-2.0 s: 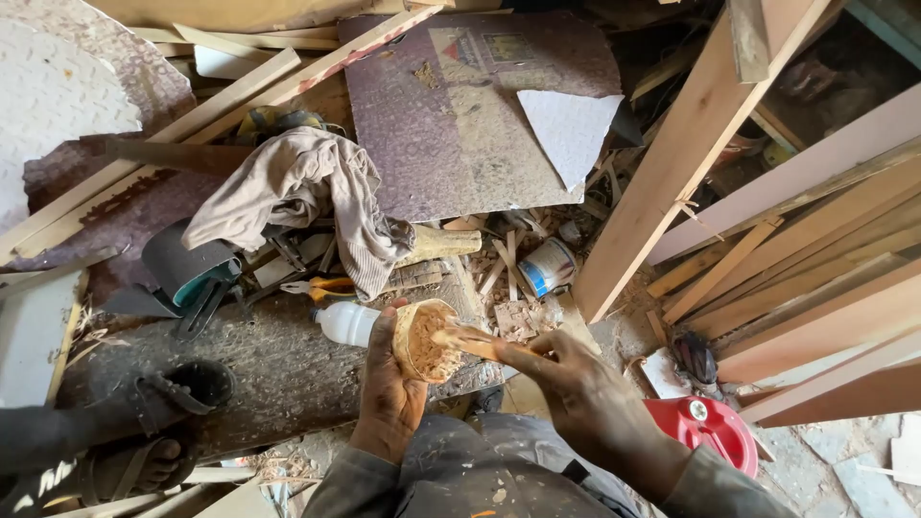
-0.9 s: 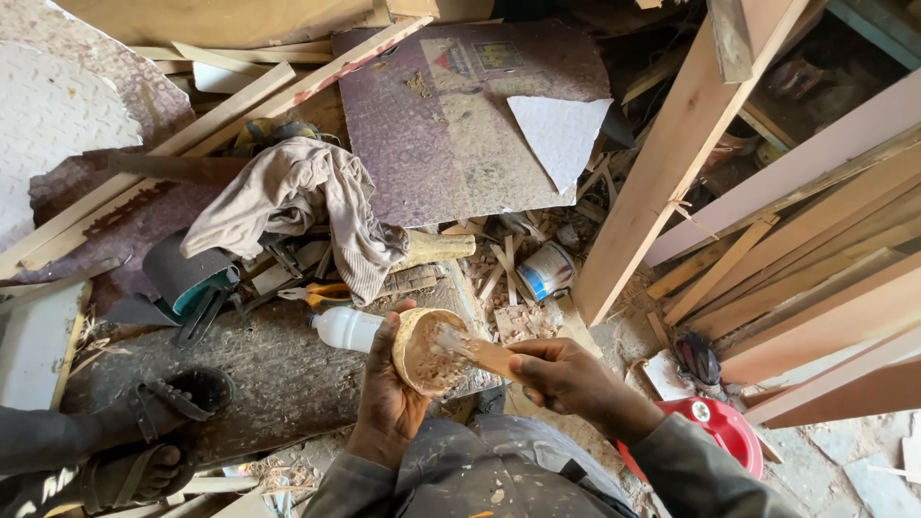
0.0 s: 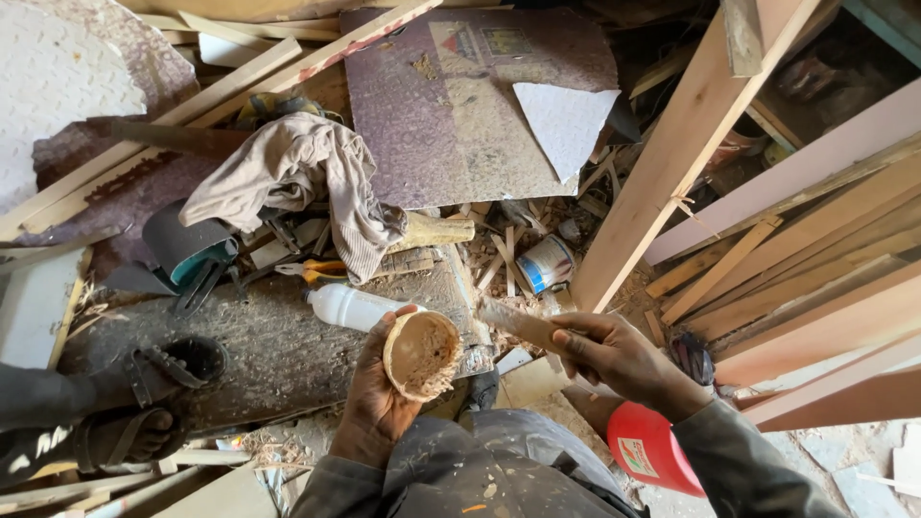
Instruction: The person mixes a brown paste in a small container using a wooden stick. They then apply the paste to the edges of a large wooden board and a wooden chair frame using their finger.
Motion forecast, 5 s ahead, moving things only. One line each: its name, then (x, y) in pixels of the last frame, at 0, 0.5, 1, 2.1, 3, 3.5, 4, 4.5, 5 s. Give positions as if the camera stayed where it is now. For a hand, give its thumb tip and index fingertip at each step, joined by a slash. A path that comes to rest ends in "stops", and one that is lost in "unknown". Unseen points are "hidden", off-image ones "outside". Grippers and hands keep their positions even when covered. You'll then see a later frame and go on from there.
small round paste container: (422, 355) (413, 351) (412, 341) (387, 326) (416, 298) (381, 287) (375, 285) (392, 306) (401, 312)
flat wooden mixing stick: (525, 327) (525, 323) (512, 323) (531, 305) (448, 336) (468, 340) (474, 340) (474, 352) (483, 338)
left hand: (389, 321)/(412, 313) (380, 319)/(420, 315) (386, 306)/(419, 305) (358, 289)/(389, 289) (370, 274)/(393, 255) (332, 269)/(346, 241) (325, 271)/(340, 244) (347, 288)/(366, 266) (366, 300)/(392, 277)
right hand: (558, 339)/(537, 329) (578, 329)/(547, 319) (563, 333)/(531, 325) (580, 325)/(548, 311) (483, 362)/(487, 385) (504, 366)/(513, 396) (511, 367)/(514, 399) (513, 375)/(508, 402) (533, 374)/(524, 338)

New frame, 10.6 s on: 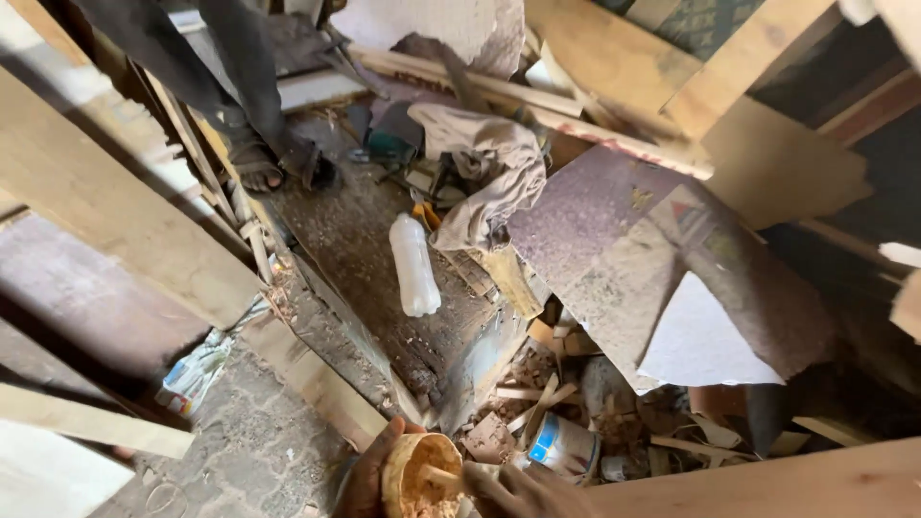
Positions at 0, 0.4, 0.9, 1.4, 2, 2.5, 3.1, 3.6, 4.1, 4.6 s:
small round paste container: (422, 476) (421, 507) (429, 497) (449, 482) (464, 500) (453, 507) (462, 517) (455, 517) outside outside
flat wooden mixing stick: (449, 481) (459, 489) outside (472, 482) outside outside outside outside outside outside
left hand: (395, 420)/(422, 433) (402, 440)/(426, 453) (406, 444)/(426, 443) (413, 429)/(447, 433) (425, 448)/(455, 447) (414, 462)/(441, 451) (420, 474)/(446, 458) (412, 478)/(440, 462) (410, 490)/(440, 472) (410, 487)/(438, 469)
right hand: (470, 503)/(457, 472) outside/(466, 500) outside (482, 491)/outside outside outside outside outside outside outside

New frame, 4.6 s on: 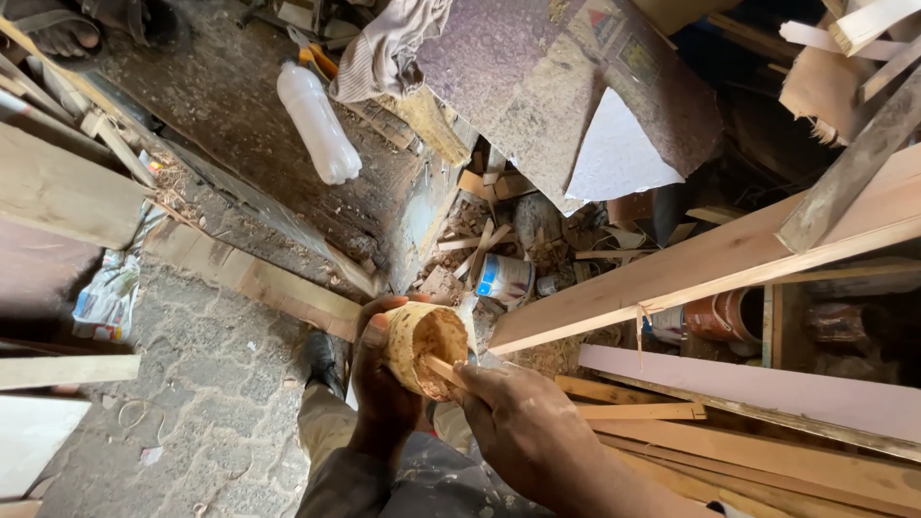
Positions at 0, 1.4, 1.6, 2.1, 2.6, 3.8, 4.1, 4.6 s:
small round paste container: (426, 350) (431, 362) (431, 364) (426, 359) (406, 358) (405, 361) (414, 360) (421, 351)
flat wooden mixing stick: (449, 373) (460, 390) (465, 398) (439, 360) (469, 366) (427, 348) (432, 378) (441, 356)
left hand: (381, 326)/(404, 306) (398, 318)/(424, 318) (389, 323)/(426, 319) (387, 325)/(411, 324) (365, 321)/(391, 314) (358, 334)/(384, 314) (364, 333)/(390, 312) (374, 321)/(400, 306)
right hand: (463, 384)/(459, 394) (467, 389)/(485, 395) (474, 390)/(498, 403) (491, 386)/(454, 356) (530, 377)/(500, 352) (455, 368)/(442, 346) (465, 398)/(444, 376) (468, 371)/(452, 364)

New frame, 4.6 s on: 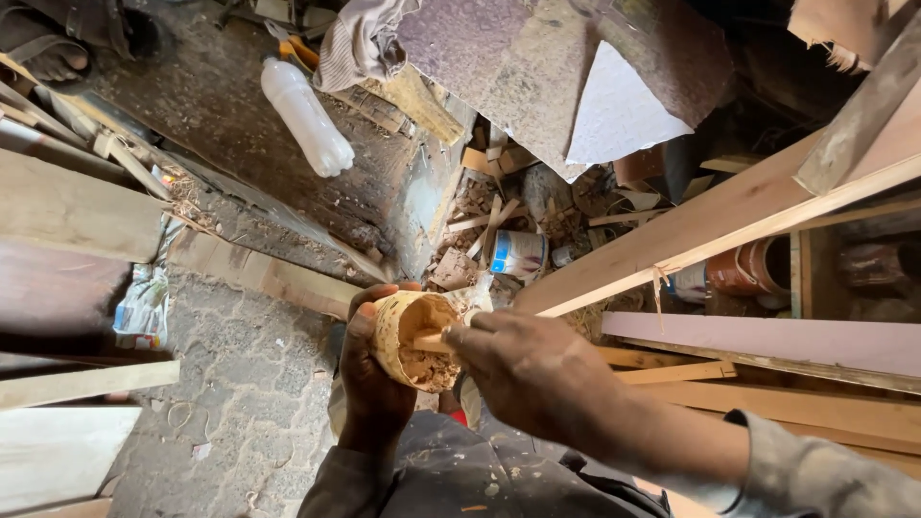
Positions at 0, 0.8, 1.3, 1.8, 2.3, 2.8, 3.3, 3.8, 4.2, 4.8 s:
small round paste container: (417, 340) (404, 317) (405, 326) (412, 330) (411, 347) (385, 332) (404, 327) (384, 336) (343, 342) (344, 339)
flat wooden mixing stick: (436, 342) (435, 334) (427, 356) (436, 338) (431, 371) (413, 370) (411, 325) (430, 355) (395, 335) (389, 328)
left hand: (367, 314)/(392, 297) (353, 299)/(370, 276) (358, 312)/(376, 290) (372, 307)/(392, 290) (384, 304)/(405, 301) (344, 300)/(374, 290) (348, 307)/(375, 292) (331, 323)/(351, 306) (282, 337)/(313, 310) (283, 329)/(312, 306)
right hand: (464, 355)/(449, 349) (459, 335)/(442, 327) (428, 358)/(419, 354) (472, 362)/(481, 362) (433, 386)/(455, 402) (410, 373)/(431, 376) (441, 345)/(432, 333) (500, 369)/(447, 340) (454, 342)/(415, 314) (444, 341)/(412, 311)

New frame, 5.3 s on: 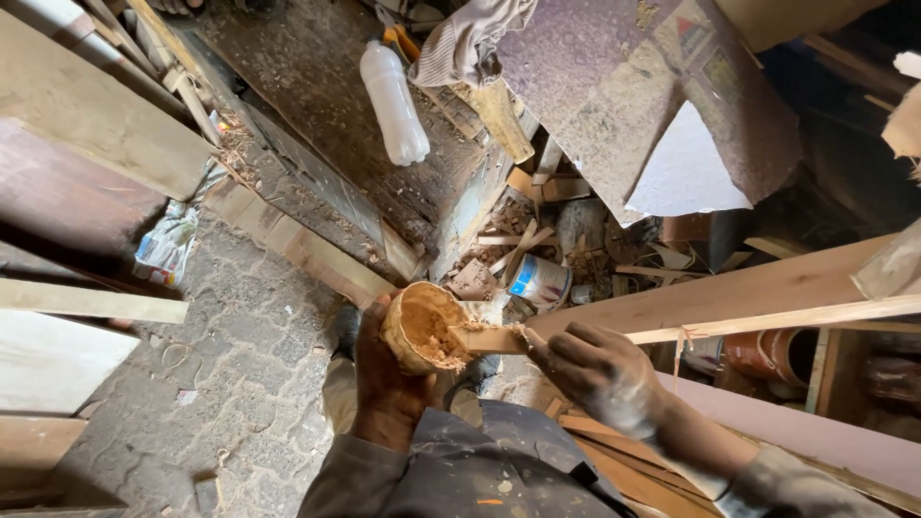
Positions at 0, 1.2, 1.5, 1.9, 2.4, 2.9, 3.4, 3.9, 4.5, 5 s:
small round paste container: (426, 328) (454, 362) (504, 365) (485, 357) (490, 349) (483, 346) (445, 352) (485, 349) (455, 339) (447, 336)
flat wooden mixing stick: (492, 340) (563, 359) (562, 342) (601, 349) (551, 331) (522, 313) (590, 345) (541, 335) (488, 370) (475, 362)
left hand: (380, 299)/(406, 299) (418, 319)/(452, 319) (466, 314)/(500, 317) (449, 309)/(492, 313) (452, 302)/(494, 303) (447, 300)/(480, 299) (391, 300)/(429, 291) (441, 302)/(470, 294) (419, 301)/(434, 290) (402, 304)/(425, 290)
right hand: (540, 355)/(526, 351) (605, 377)/(597, 364) (601, 364)/(576, 380) (639, 363)/(619, 378) (592, 345)/(586, 352) (568, 326)/(563, 334) (623, 367)/(609, 357) (577, 356)/(565, 341) (496, 375)/(533, 409) (491, 356)/(486, 373)

